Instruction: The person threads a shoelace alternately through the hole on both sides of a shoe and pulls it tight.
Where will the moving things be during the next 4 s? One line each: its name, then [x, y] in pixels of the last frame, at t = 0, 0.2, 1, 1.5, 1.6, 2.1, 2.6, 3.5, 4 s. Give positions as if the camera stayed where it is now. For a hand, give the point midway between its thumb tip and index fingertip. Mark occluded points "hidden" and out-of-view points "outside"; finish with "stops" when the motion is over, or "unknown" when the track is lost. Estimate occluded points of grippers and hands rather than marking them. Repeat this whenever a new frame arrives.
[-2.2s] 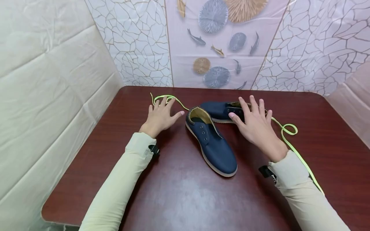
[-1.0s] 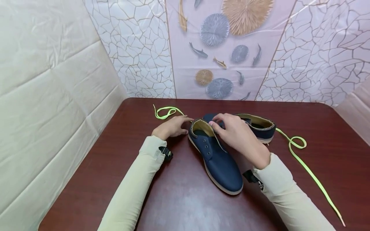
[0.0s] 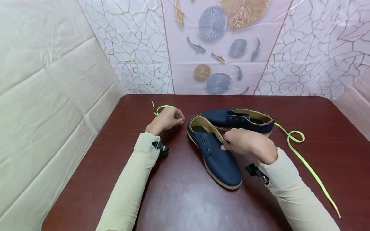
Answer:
navy blue shoe: [214, 153] [212, 149] [210, 145] [210, 145] [210, 145] [210, 145] [210, 145] [214, 146] [213, 145]
neon green shoelace: [161, 108] [158, 110] [157, 112] [165, 142] [165, 141] [185, 159] [188, 162] [194, 177] [195, 174]
left hand: [187, 121] [189, 114] [188, 119] [201, 144] [207, 152] [225, 180] [226, 190] [216, 140] [216, 145]
right hand: [227, 149] [224, 142] [224, 133] [212, 158] [211, 159] [221, 177] [229, 184] [222, 169] [219, 163]

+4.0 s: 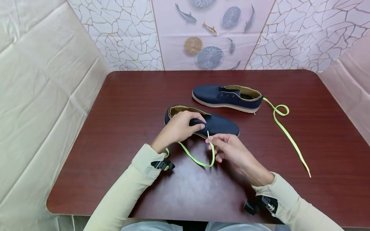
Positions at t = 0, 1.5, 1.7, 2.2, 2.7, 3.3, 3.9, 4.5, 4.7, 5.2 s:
neon green shoelace: [191, 156] [189, 155] [190, 155] [191, 156] [197, 150] [204, 136] [203, 134] [203, 133] [205, 130] [207, 131]
left hand: [208, 125] [210, 127] [211, 128] [212, 118] [215, 102] [223, 90] [210, 126] stops
right hand: [211, 142] [206, 136] [207, 136] [207, 142] [213, 144] [210, 119] [215, 112] [221, 92] [224, 83] [235, 64]

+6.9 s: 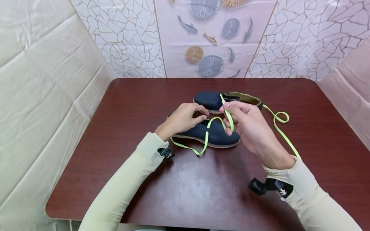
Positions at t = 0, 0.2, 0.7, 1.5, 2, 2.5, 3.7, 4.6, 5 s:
left hand: [211, 116] [211, 117] [212, 116] [212, 114] [212, 114] [210, 119] [210, 97] [210, 79] [206, 63]
right hand: [225, 108] [222, 120] [216, 125] [214, 127] [211, 126] [211, 126] [215, 123] [212, 113] [210, 118]

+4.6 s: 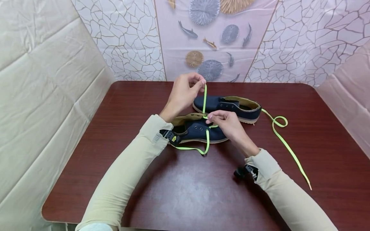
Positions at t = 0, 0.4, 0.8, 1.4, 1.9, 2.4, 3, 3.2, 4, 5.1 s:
left hand: [209, 83] [206, 68] [207, 62] [209, 51] [212, 42] [213, 46] [216, 79] [219, 104] [213, 127] [205, 121]
right hand: [211, 116] [209, 121] [208, 124] [207, 121] [208, 122] [211, 114] [209, 100] [214, 101] [213, 122] [206, 128]

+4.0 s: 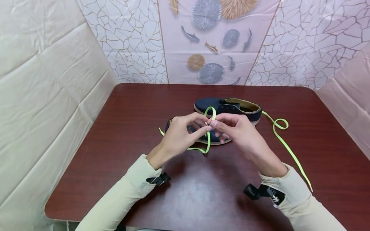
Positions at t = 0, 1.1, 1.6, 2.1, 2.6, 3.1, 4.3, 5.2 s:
navy blue shoe: [207, 135] [198, 132] stops
neon green shoelace: [209, 135] [208, 138] [208, 137] [209, 138] [209, 137] [208, 135] [207, 130] [206, 127]
left hand: [214, 127] [206, 121] [202, 126] [201, 125] [203, 129] [199, 124] [193, 95] [189, 81]
right hand: [214, 122] [207, 128] [208, 129] [209, 136] [210, 137] [205, 133] [213, 131] [210, 128]

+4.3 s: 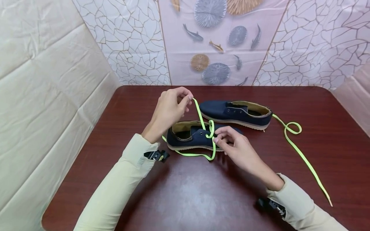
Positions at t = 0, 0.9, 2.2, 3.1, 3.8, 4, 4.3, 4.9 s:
neon green shoelace: [212, 136] [211, 133] [210, 134] [211, 137] [211, 137] [211, 138] [211, 139] [213, 145]
left hand: [196, 98] [191, 84] [202, 119] [201, 117] [199, 117] [200, 117] [200, 116] [201, 121]
right hand: [218, 137] [215, 134] [213, 114] [206, 128] [205, 126] stops

